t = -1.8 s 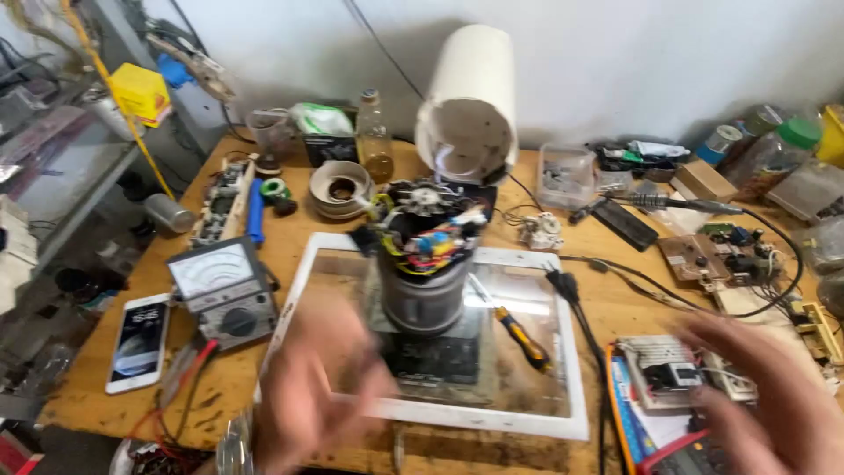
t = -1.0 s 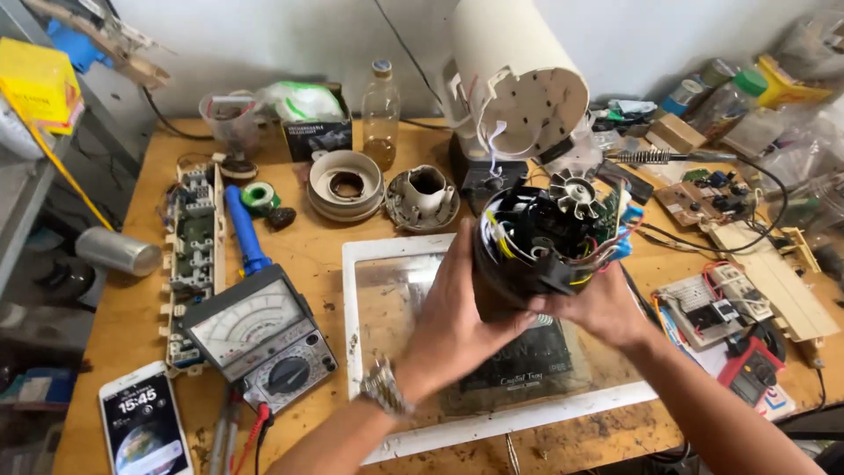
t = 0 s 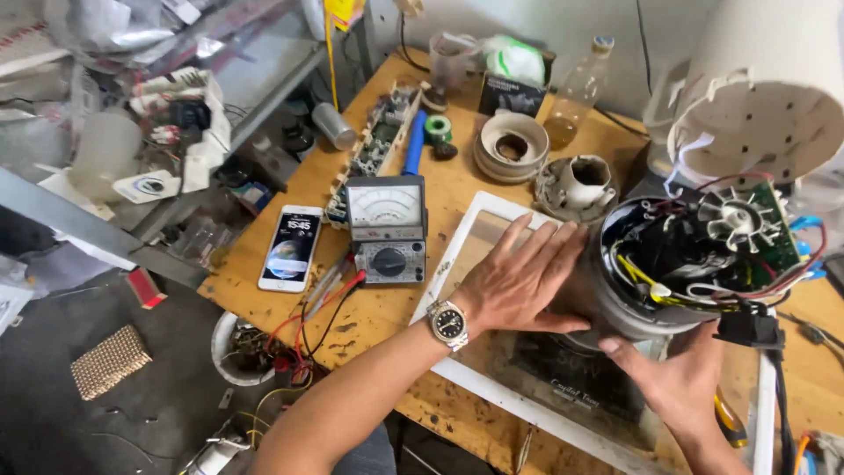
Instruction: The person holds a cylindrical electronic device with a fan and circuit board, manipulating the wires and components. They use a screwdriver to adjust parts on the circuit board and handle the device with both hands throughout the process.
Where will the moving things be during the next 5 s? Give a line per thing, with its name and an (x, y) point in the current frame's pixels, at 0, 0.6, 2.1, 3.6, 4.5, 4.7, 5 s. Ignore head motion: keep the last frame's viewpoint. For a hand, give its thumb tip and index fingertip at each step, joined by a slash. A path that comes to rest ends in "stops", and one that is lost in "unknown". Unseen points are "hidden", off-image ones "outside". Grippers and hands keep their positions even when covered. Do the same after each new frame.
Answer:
cylindrical motor unit with fan and circuit board: (666, 270) (656, 293) (639, 302) (669, 306) (682, 323) (683, 317) (682, 313)
left hand: (584, 330)/(583, 233) (617, 348)/(586, 224) (634, 382)/(609, 233) (663, 392)/(633, 247) (702, 413)/(636, 253) (696, 404)/(624, 247) (709, 420)/(648, 248)
right hand: (609, 336)/(666, 285) (631, 366)/(686, 302) (614, 375)/(655, 293) (638, 375)/(701, 287) (669, 399)/(679, 244) (684, 398)/(683, 241) (692, 396)/(691, 245)

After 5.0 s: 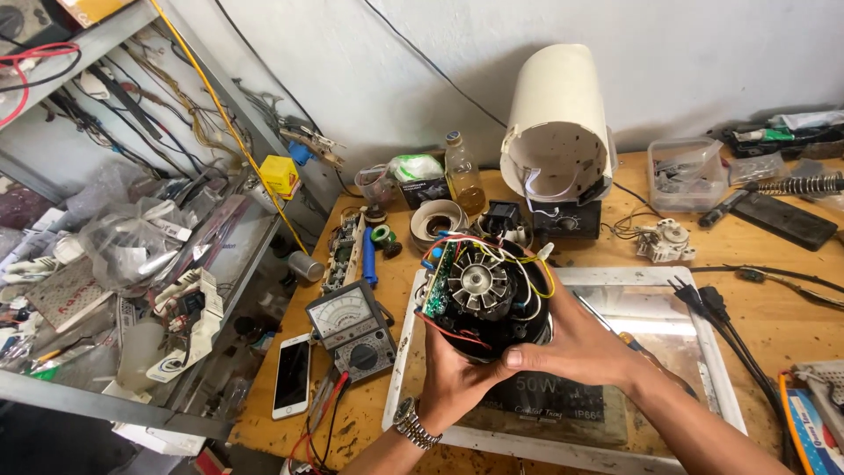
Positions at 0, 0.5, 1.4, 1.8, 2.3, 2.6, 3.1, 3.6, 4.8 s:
cylindrical motor unit with fan and circuit board: (484, 301) (488, 299) (499, 302) (504, 298) (497, 299) (496, 302) (505, 311) (493, 316) (498, 310)
left hand: (513, 367)/(454, 267) (516, 366)/(459, 278) (521, 365)/(460, 281) (528, 358)/(455, 272) (512, 359)/(458, 274) (513, 363)/(461, 278) (531, 376)/(466, 284) (480, 368)/(464, 289) (423, 288)/(428, 273)
right hand: (512, 356)/(515, 249) (506, 366)/(513, 254) (518, 362)/(526, 262) (525, 361)/(532, 265) (506, 357)/(526, 256) (509, 363)/(527, 260) (526, 365)/(547, 258) (498, 371)/(537, 278) (499, 359)/(546, 281)

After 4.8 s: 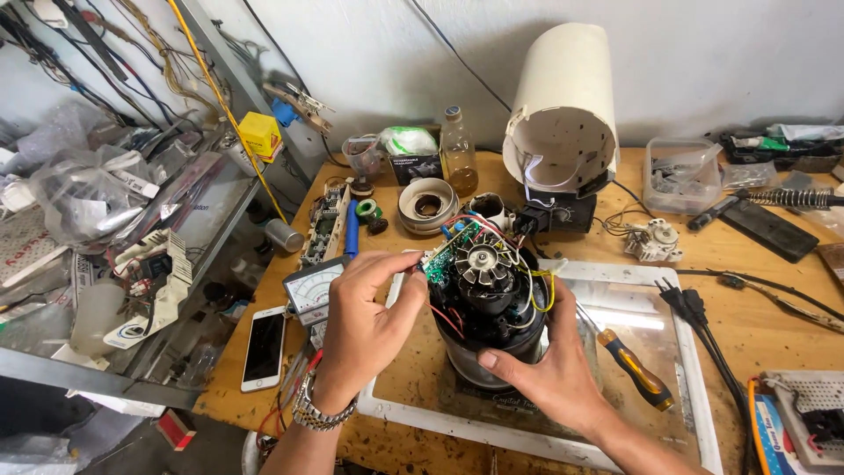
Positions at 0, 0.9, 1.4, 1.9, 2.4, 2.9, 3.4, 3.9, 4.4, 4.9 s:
cylindrical motor unit with fan and circuit board: (491, 303) (495, 305) (491, 308) (486, 311) (494, 312) (501, 334) (500, 345) (505, 339) (508, 341) (511, 345)
left hand: (416, 276)/(421, 260) (430, 260)/(430, 253) (428, 266)/(426, 254) (430, 267)/(426, 259) (429, 258)/(426, 257) (439, 257)/(442, 270) (437, 267)/(438, 266) (433, 280)/(435, 259) (443, 281)/(437, 257) (441, 285)/(439, 268)
right hand: (487, 353)/(541, 276) (494, 358)/(554, 274) (494, 226)/(466, 203) (487, 220)/(460, 209) (502, 221)/(480, 216) (528, 256)/(505, 237) (528, 271)/(511, 251) (530, 267)/(515, 228) (536, 275)/(521, 236) (545, 285)/(528, 254)

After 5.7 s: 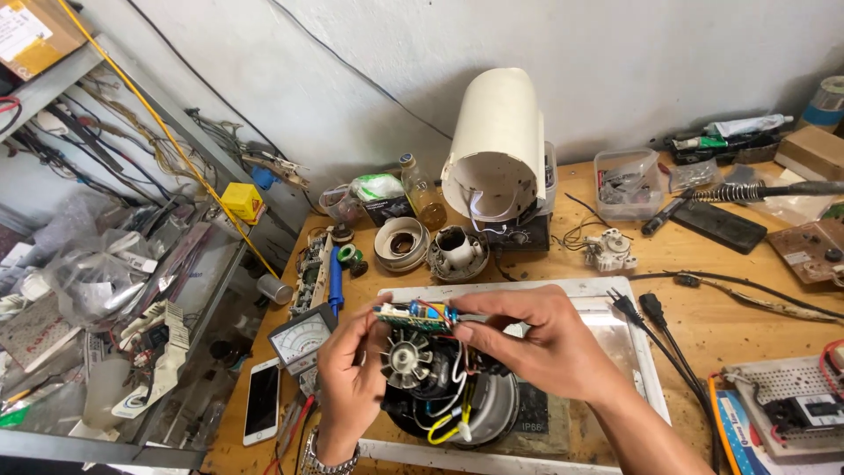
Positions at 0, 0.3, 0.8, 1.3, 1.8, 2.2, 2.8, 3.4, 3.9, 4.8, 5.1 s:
cylindrical motor unit with fan and circuit board: (443, 379) (440, 387) (438, 404) (441, 406) (447, 411) (454, 411) (452, 423) (438, 408) (440, 408) (452, 394) (449, 396)
left hand: (381, 327)/(389, 312) (395, 340)/(394, 332) (397, 354)/(394, 341) (401, 356)/(403, 338) (407, 361)/(402, 346) (410, 375)/(405, 356) (410, 380)/(407, 365) (402, 355)/(398, 328) (392, 355)/(389, 342) (393, 344)/(391, 333) (400, 343)/(401, 340)
right hand: (460, 336)/(446, 308) (477, 342)/(465, 314) (490, 362)/(456, 345) (494, 369)/(462, 346) (500, 366)/(466, 350) (510, 370)/(478, 342) (509, 373)/(475, 359) (494, 371)/(460, 347) (490, 361)/(457, 337) (489, 350)/(457, 327) (493, 357)/(463, 331)

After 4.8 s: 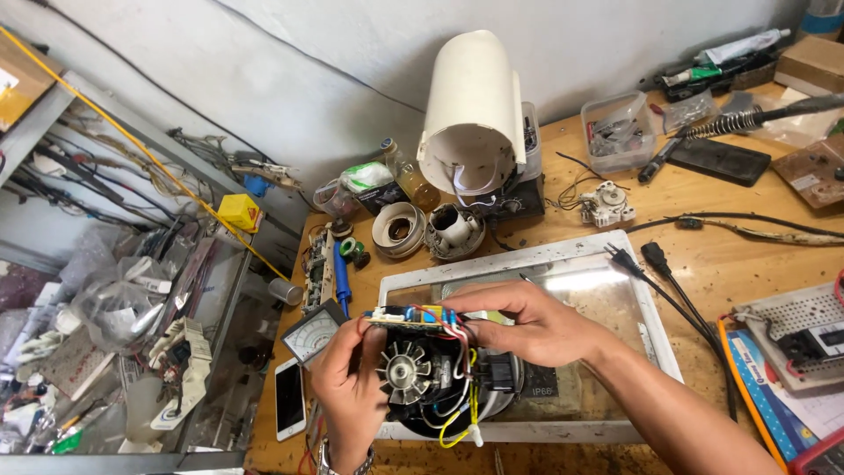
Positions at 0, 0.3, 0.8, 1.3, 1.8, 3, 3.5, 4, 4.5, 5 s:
cylindrical motor unit with fan and circuit board: (439, 377) (434, 380) (422, 395) (414, 397) (405, 399) (425, 378) (445, 365) (430, 371) stops
left hand: (380, 337)/(377, 326) (384, 335)/(386, 331) (378, 350)/(385, 327) (330, 361)/(346, 345) (316, 356)/(338, 337) (384, 302)/(399, 301) (422, 294)/(436, 286) (427, 298)/(436, 287) (423, 301)/(429, 277) (452, 458)/(388, 356)
right hand: (468, 331)/(435, 313) (472, 337)/(439, 316) (447, 407)/(431, 351) outside/(391, 372) (383, 468)/(382, 378) (454, 423)/(443, 325) (486, 409)/(476, 323) (469, 271)/(443, 263) (428, 288)/(414, 282) (433, 289)/(422, 278)

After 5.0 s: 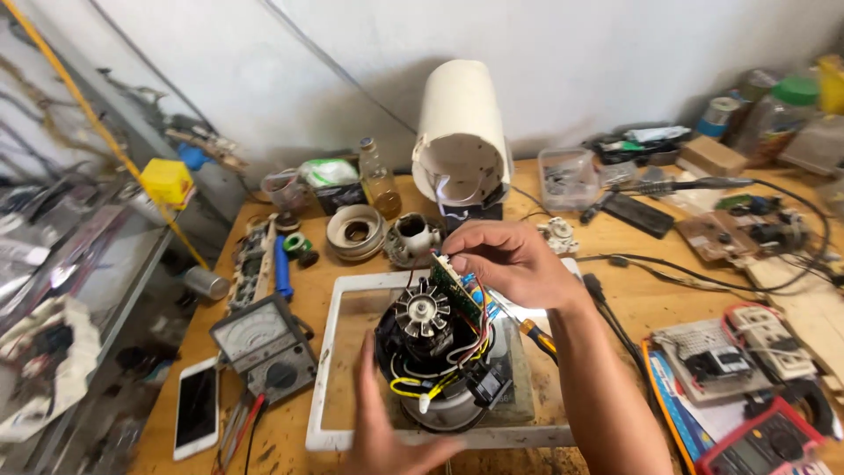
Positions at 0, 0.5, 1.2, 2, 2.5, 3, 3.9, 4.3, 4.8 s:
cylindrical motor unit with fan and circuit board: (438, 350) (428, 341) (433, 338) (449, 335) (444, 333) (446, 339) (426, 342) stops
left hand: (441, 448)/(371, 343) (423, 402)/(404, 340) (291, 275)/(287, 251) (413, 339)/(386, 324) (414, 334)/(389, 319) (423, 274)/(440, 248) (450, 271)/(440, 274) (448, 269)/(441, 271) (434, 266)/(436, 272)
right hand: (456, 267)/(444, 255) (452, 278)/(444, 277) (448, 300)/(440, 282) (437, 282)/(432, 257) (443, 287)/(427, 264) (442, 313)/(449, 291) (448, 285)/(449, 284) (452, 285)/(450, 284) (472, 311)/(478, 301)

